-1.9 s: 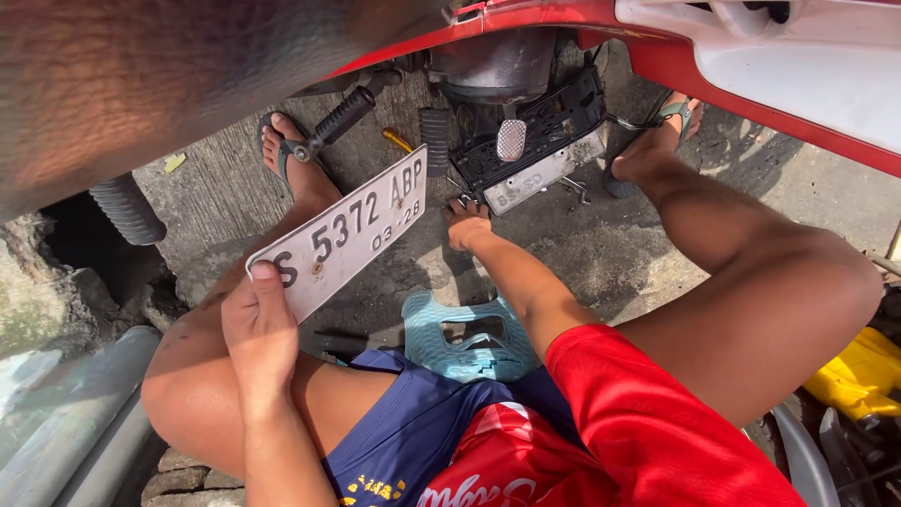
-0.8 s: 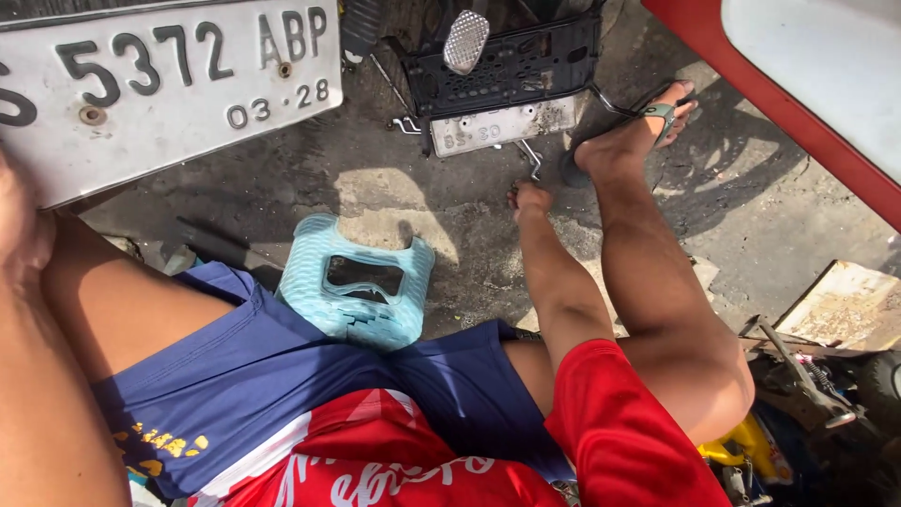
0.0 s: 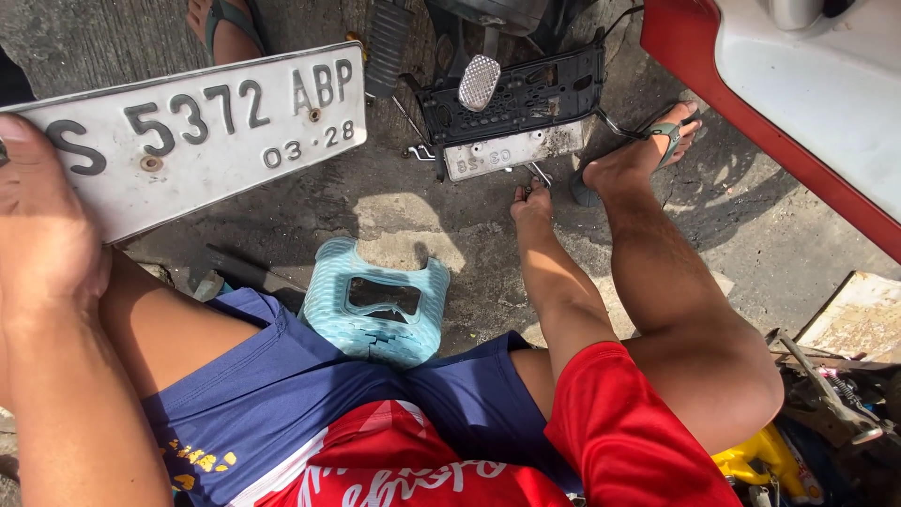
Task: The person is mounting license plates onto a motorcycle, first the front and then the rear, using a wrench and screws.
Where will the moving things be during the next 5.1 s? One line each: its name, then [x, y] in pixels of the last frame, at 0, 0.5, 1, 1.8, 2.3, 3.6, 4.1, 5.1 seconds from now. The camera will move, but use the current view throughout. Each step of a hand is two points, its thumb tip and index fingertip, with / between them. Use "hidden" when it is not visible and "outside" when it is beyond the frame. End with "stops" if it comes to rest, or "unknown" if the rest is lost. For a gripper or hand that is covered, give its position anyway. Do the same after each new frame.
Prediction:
white license plate: [190, 138] [187, 139] [222, 162] [369, 287] [399, 146] [441, 74] stops
small screws and nuts: [527, 187] [526, 180] [543, 185] [492, 351] [511, 317] [499, 292] [440, 295] [415, 284]
small silver bolt: hidden hidden hidden hidden hidden [258, 37] [358, 343] [359, 282]
left hand: [4, 120]/[60, 110] outside/[80, 97] [11, 191]/[63, 268] [169, 361]/[266, 346] [237, 179]/[298, 189] [277, 51]/[275, 46] [377, 362]/[377, 342] [397, 303]/[400, 289]
right hand: [534, 178]/[539, 178] [533, 175]/[535, 172] [546, 169]/[547, 166] [508, 347]/[498, 330] [522, 312]/[519, 291] [498, 304]/[505, 271] [450, 287]/[432, 280] [421, 292]/[412, 271]

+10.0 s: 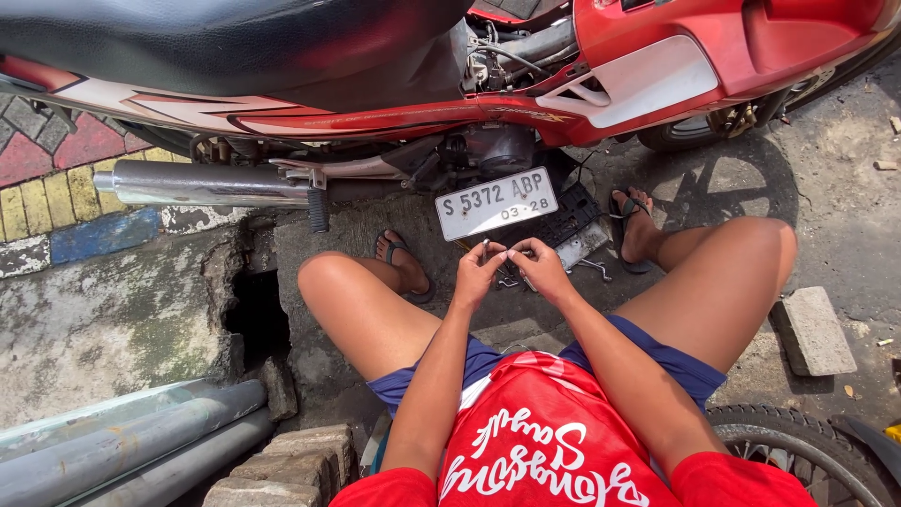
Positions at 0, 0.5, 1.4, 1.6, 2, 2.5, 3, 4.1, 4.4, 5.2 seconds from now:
small screws and nuts: [512, 252] [532, 247] [513, 257] [512, 255] [511, 253] [511, 253] [512, 257] [512, 256] [514, 251] [515, 249]
right hand: [512, 254]/[512, 250] [526, 241]/[525, 246] [513, 257]/[511, 262] [510, 255]/[509, 262] [511, 254]/[510, 257] [511, 255]/[511, 257] [511, 258]/[511, 257] [511, 258]/[511, 259] [511, 253]/[511, 256] [514, 249]/[513, 255]

